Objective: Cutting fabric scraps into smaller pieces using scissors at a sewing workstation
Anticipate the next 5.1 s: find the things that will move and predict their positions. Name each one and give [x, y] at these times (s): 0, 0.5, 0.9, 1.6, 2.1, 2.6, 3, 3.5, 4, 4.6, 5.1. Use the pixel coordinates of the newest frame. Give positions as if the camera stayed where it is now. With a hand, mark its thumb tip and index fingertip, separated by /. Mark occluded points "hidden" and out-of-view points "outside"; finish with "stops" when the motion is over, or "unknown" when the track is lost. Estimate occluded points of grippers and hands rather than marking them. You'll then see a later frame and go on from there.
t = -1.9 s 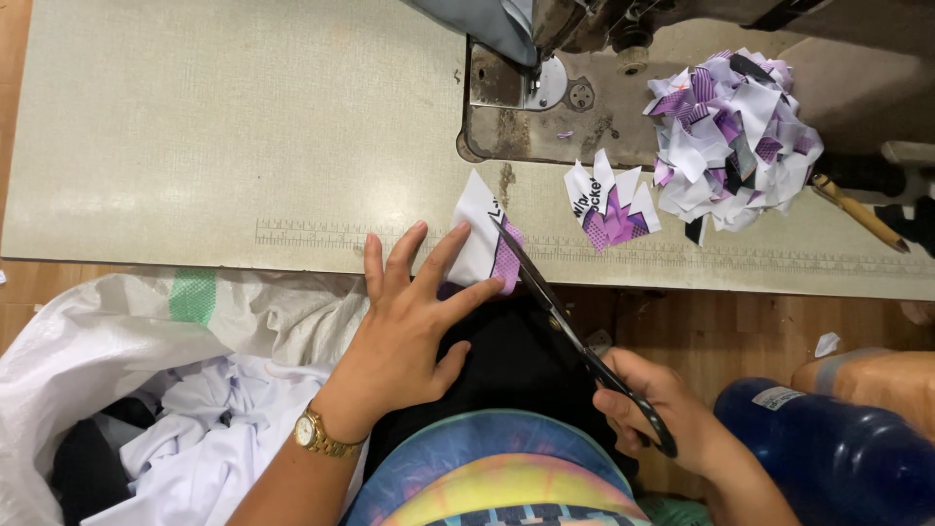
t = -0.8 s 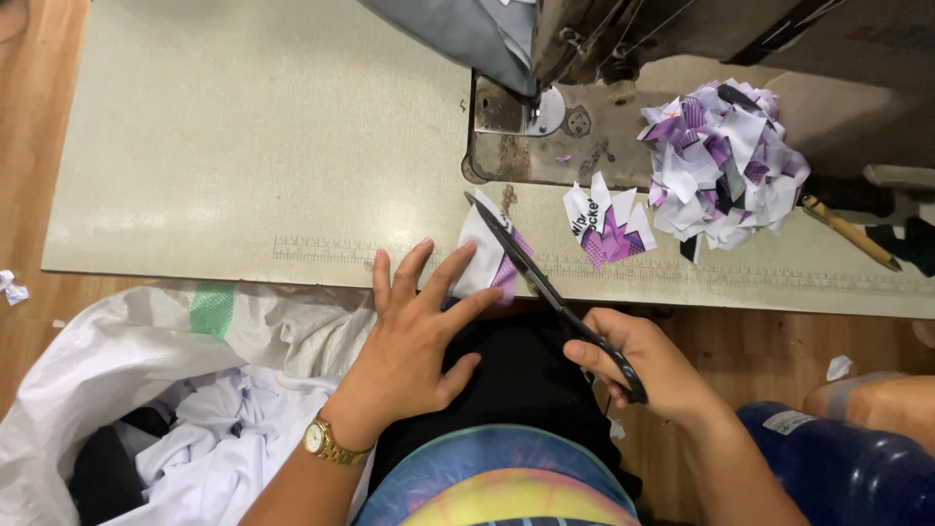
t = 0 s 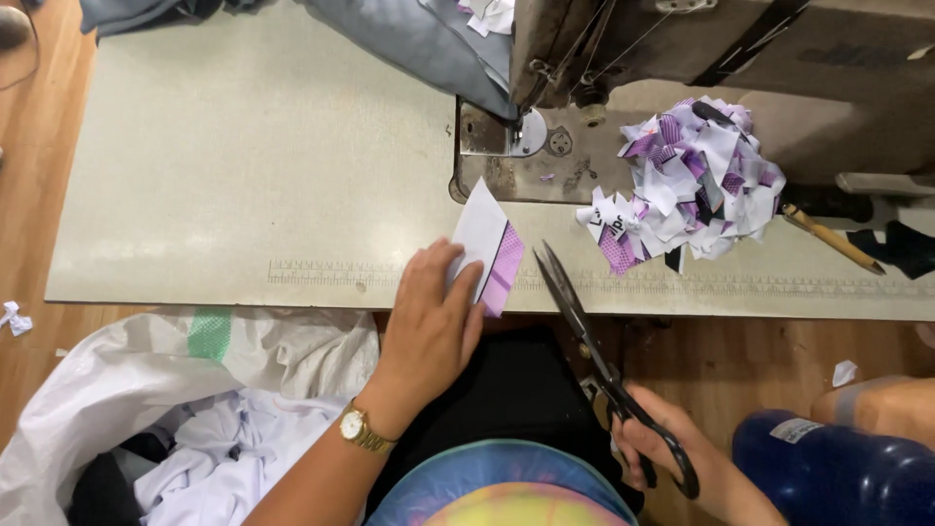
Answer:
black scissors: [593, 351] [569, 349] [567, 346] [542, 309] [557, 308] [595, 321] [568, 343] [558, 339] [531, 319] [531, 307] [653, 269]
white and purple striped fabric piece: [485, 248] [484, 255] [485, 259] [487, 272] [493, 272] [477, 242] [474, 254] [472, 265] [467, 276] [469, 282] [484, 234]
small bunch of white and purple scraps: [615, 229] [615, 229] [615, 229] [615, 229] [615, 229] [615, 229] [615, 229] [615, 229] [615, 229] [615, 229] [615, 203]
tapered white strip with purple tip: hidden hidden hidden hidden hidden [565, 244] [551, 263] [551, 263] [551, 263] [551, 263] [615, 241]
left hand: [480, 300]/[481, 263] [471, 324]/[478, 277] [466, 338]/[489, 298] [458, 352]/[489, 308] [483, 349]/[497, 300] [487, 303]/[485, 242] [466, 330]/[481, 286] [454, 350]/[477, 300] [446, 364]/[475, 307] [450, 369]/[475, 314] [497, 313]/[498, 251]
right hand: [627, 417]/[623, 437] [595, 417]/[599, 430] [594, 412]/[610, 427] [562, 368]/[585, 384] [583, 368]/[598, 391] [622, 387]/[628, 410] [605, 414]/[607, 431] [589, 404]/[607, 416] [559, 382]/[585, 400] [558, 368]/[591, 378] [669, 349]/[676, 368]

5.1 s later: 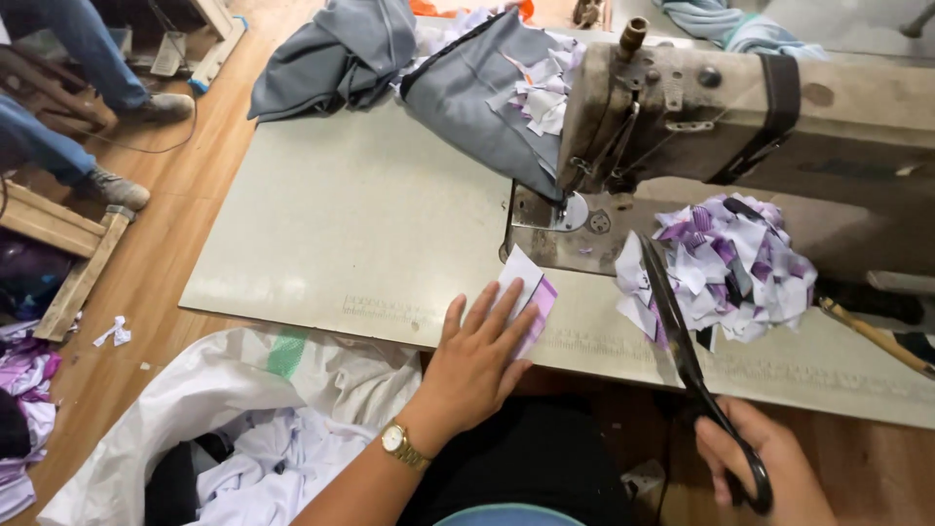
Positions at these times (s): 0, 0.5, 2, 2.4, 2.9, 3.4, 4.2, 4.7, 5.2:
black scissors: [682, 348] [649, 416] [572, 373] [615, 382] [579, 398] [571, 384] [638, 380] [586, 406] [570, 406]
white and purple striped fabric piece: [523, 295] [526, 308] [516, 332] [511, 322] [511, 322] [511, 330] [507, 299] [506, 305] [507, 312]
left hand: [528, 367]/[534, 311] [508, 385]/[521, 337] [486, 396]/[507, 359] [491, 395]/[511, 343] [491, 400]/[513, 346] [491, 402]/[509, 353] [505, 380]/[521, 313] [488, 383]/[508, 340] [487, 380]/[504, 343]
right hand: [697, 428]/[705, 450] [682, 483]/[670, 521] [592, 437]/[617, 460] [638, 451]/[651, 477] [605, 469]/[621, 491] [598, 451]/[616, 480] [669, 452]/[660, 480] [625, 478]/[624, 498] [600, 477]/[600, 496]

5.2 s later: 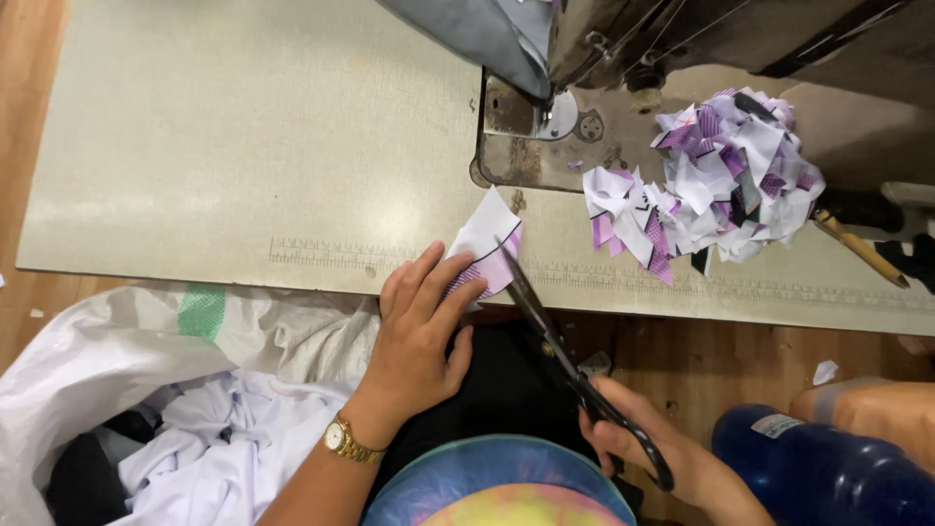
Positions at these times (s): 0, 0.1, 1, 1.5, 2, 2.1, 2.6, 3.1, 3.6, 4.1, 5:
black scissors: [557, 345] [556, 333] [571, 305] [622, 291] [602, 303] [574, 314] [551, 320] [559, 321] [572, 328] [590, 335] [536, 342]
white and purple striped fabric piece: [485, 245] [485, 249] [473, 275] [272, 196] [445, 224] [440, 228] [397, 225] [416, 217] [67, 141] [390, 217] [394, 228]
left hand: [464, 327]/[483, 285] [463, 323]/[482, 285] [449, 291]/[464, 286] [242, 194]/[243, 176] [429, 279]/[450, 246] [431, 279]/[452, 252] [401, 260]/[383, 216] [436, 222]/[417, 223] [15, 128]/[37, 135] [412, 273]/[410, 232] [451, 325]/[439, 263]
right hand: [595, 423]/[588, 432] [592, 409]/[588, 426] [589, 362]/[608, 380] [632, 349]/[651, 376] [616, 380]/[631, 395] [594, 392]/[613, 403] [576, 393]/[601, 409] [584, 395]/[603, 408] [599, 401]/[618, 415] [610, 410]/[620, 434] [567, 427]/[565, 435]

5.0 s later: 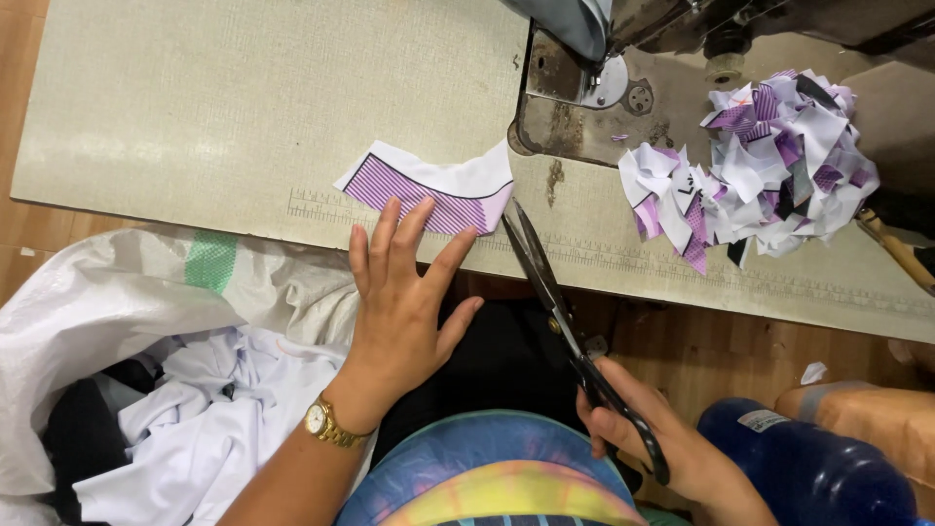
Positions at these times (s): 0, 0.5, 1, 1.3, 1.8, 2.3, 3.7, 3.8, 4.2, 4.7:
black scissors: [562, 321] [584, 304] [548, 306] [548, 303] [537, 280] [577, 316] [522, 275] [532, 277] [566, 328] [524, 307]
white and pale lilac fabric snippet: hidden hidden hidden hidden hidden [528, 214] [558, 240] stops
left hand: [476, 297]/[473, 230] [471, 294]/[468, 222] [463, 301]/[469, 227] [457, 304]/[471, 230] [450, 308]/[475, 240] [454, 310]/[459, 226] [450, 309]/[464, 232] [450, 310]/[462, 231] [446, 297]/[444, 219] [447, 300]/[445, 220]
right hand: [591, 410]/[585, 417] [618, 380]/[587, 395] [579, 394]/[571, 401] [569, 387]/[579, 395] [556, 350]/[566, 371] [615, 398]/[599, 410] [545, 350]/[569, 371] [556, 354]/[579, 375] [609, 410]/[595, 421] [557, 389]/[561, 401]

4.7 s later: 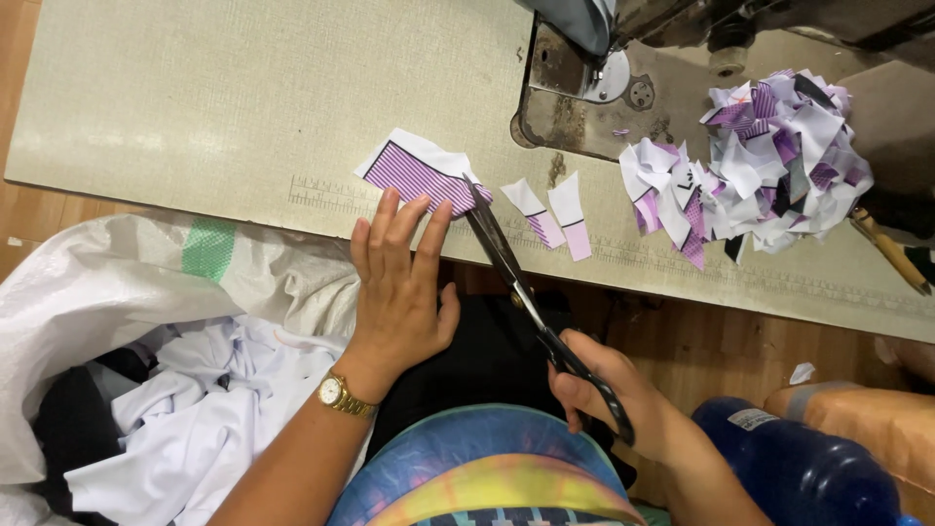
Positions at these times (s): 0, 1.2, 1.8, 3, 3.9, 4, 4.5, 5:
black scissors: [524, 298] [519, 265] [563, 293] [581, 273] [525, 310] [521, 302] [540, 300] [513, 282]
white and purple striped fabric piece: [419, 172] [427, 172] [458, 196] [447, 188] [433, 168] stops
purple striped fabric snippet: hidden [486, 182] [525, 188] [558, 181] [534, 215] stops
left hand: [447, 291]/[447, 210] [448, 297]/[456, 219] [456, 311]/[478, 232] [451, 306]/[461, 221] [449, 287]/[442, 205] stops
right hand: [558, 379]/[560, 392] [538, 339]/[563, 359] [592, 366]/[589, 388] [602, 349]/[612, 379] [555, 394]/[562, 409] [552, 391]/[561, 402] [591, 374]/[564, 394] [536, 367]/[552, 375]

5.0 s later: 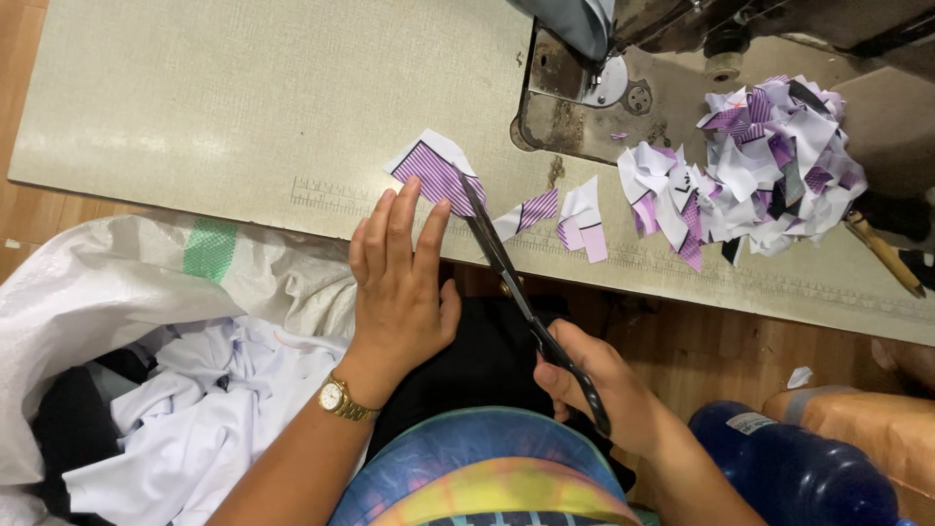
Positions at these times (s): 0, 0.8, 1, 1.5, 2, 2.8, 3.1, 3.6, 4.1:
black scissors: [513, 283] [499, 256] [503, 259] [495, 252] [540, 279] [514, 311] [499, 284] [488, 268] [523, 239]
narrow white and purple striped strip: hidden hidden hidden hidden [489, 162] [491, 172] [491, 172] [491, 172] [510, 166]
right hand: [535, 367]/[552, 376] [515, 327]/[533, 356] [519, 327]/[539, 358] [508, 310]/[525, 343] [571, 358]/[565, 378] [552, 388]/[559, 410] [526, 361]/[545, 383] [509, 343]/[540, 360] [531, 309]/[549, 340]

